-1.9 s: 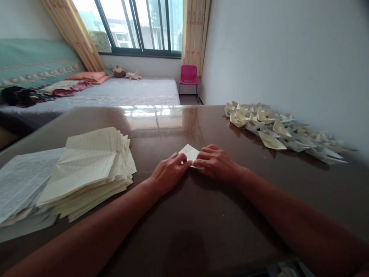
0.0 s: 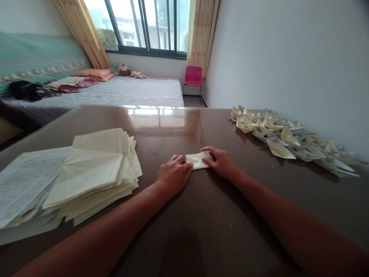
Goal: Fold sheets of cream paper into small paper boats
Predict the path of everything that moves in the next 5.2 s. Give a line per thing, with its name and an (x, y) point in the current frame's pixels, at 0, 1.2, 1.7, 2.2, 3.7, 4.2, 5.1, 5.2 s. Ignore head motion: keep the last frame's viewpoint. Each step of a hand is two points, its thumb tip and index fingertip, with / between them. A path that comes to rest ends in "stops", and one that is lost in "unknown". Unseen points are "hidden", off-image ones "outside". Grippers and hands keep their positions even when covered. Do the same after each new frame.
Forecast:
left hand: (193, 168)/(191, 169) (196, 176)/(197, 169) (193, 175)/(192, 170) (195, 174)/(191, 173) (190, 168)/(198, 160) (194, 169)/(196, 169) (186, 171)/(192, 172) (186, 171)/(193, 171)
right hand: (204, 159)/(202, 152) (204, 176)/(194, 165) (217, 173)/(207, 164) (207, 176)/(197, 166) (211, 155)/(209, 146) (208, 175)/(203, 156) (206, 164)/(207, 165) (206, 164)/(207, 165)

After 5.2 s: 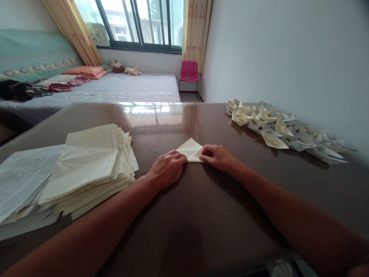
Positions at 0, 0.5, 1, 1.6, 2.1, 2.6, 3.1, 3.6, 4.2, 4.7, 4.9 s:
left hand: (182, 164)/(188, 164) (186, 166)/(192, 164) (188, 167)/(192, 165) (188, 168)/(194, 164) (188, 167)/(192, 165) (188, 167)/(192, 165) (187, 166)/(193, 162) (190, 167)/(195, 164) (177, 159)/(184, 153) (185, 159)/(187, 148) (191, 176)/(196, 157)
right hand: (202, 157)/(203, 158) (201, 156)/(203, 158) (200, 156)/(204, 157) (202, 163)/(194, 158) (213, 162)/(203, 154) (209, 168)/(200, 160) (208, 159)/(205, 159) (204, 161)/(200, 160) (207, 156)/(204, 155) stops

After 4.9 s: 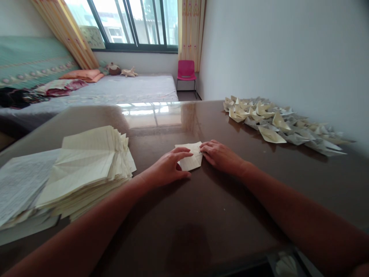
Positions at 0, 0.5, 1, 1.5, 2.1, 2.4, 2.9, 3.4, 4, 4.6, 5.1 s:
left hand: (189, 174)/(193, 156) (185, 166)/(189, 163) (189, 175)/(195, 172) (191, 163)/(186, 166) (190, 161)/(186, 164) (189, 160)/(186, 162) (188, 160)/(187, 157) (191, 163)/(193, 161) (186, 173)/(198, 164) (182, 172)/(189, 161) (183, 177)/(189, 166)
right hand: (203, 154)/(200, 152) (200, 157)/(196, 155) (201, 162)/(197, 164) (206, 165)/(198, 165) (206, 165)/(196, 162) (205, 166)/(194, 164) (206, 166)/(192, 164) (206, 164)/(193, 166) (214, 168)/(198, 171) (214, 168)/(198, 170) (210, 168)/(200, 170)

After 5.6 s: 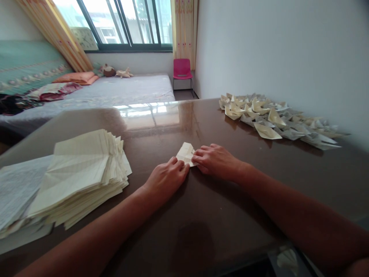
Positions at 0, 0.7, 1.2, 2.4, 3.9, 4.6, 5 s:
folded cream paper sheet: (186, 155) (186, 165) (190, 173) (193, 174) (195, 168) stops
left hand: (183, 174)/(189, 169) (176, 162)/(191, 151) (181, 165)/(192, 160) (181, 185)/(188, 175) (190, 179)/(191, 168) stops
right hand: (198, 165)/(197, 165) (200, 167)/(197, 164) (198, 162)/(197, 161) (204, 186)/(192, 173) (212, 176)/(192, 168) (211, 174)/(194, 167) (203, 172)/(194, 171)

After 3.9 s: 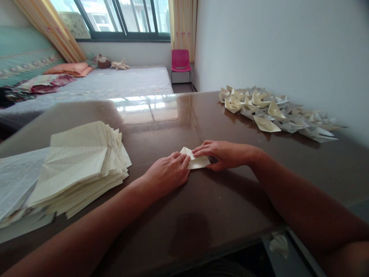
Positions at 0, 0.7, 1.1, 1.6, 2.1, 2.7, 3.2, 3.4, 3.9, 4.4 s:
left hand: (189, 170)/(190, 160) (189, 171)/(191, 159) (191, 172)/(190, 161) (183, 161)/(183, 165) (182, 157)/(180, 158) (180, 169)/(186, 162) (177, 164)/(176, 167) (185, 171)/(188, 166) (185, 172)/(192, 162) (182, 172)/(185, 166)
right hand: (210, 167)/(191, 160) (210, 165)/(193, 159) (201, 164)/(193, 163) (198, 157)/(197, 161) (196, 155)/(197, 156) (196, 155)/(198, 155) (196, 155)/(198, 155) (196, 155)/(198, 155) (196, 154)/(195, 152) (195, 161)/(195, 160)

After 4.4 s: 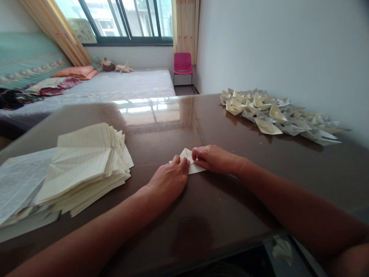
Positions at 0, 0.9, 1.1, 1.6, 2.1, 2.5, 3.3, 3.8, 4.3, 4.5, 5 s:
left hand: (183, 174)/(186, 168) (176, 174)/(177, 172) (175, 173)/(175, 172) (182, 169)/(187, 165) (188, 165)/(187, 163) (187, 160)/(191, 149) (188, 162)/(191, 149) (187, 160)/(191, 150) (189, 158)/(193, 150) (189, 159)/(196, 154) (189, 157)/(189, 157)
right hand: (196, 162)/(197, 162) (204, 167)/(199, 167) (208, 164)/(208, 166) (205, 155)/(206, 155) (200, 160)/(202, 156) (196, 156)/(196, 155) (197, 158)/(199, 156) (199, 157)/(200, 156) (198, 155)/(195, 152) (198, 158)/(195, 155) (195, 157)/(194, 158)

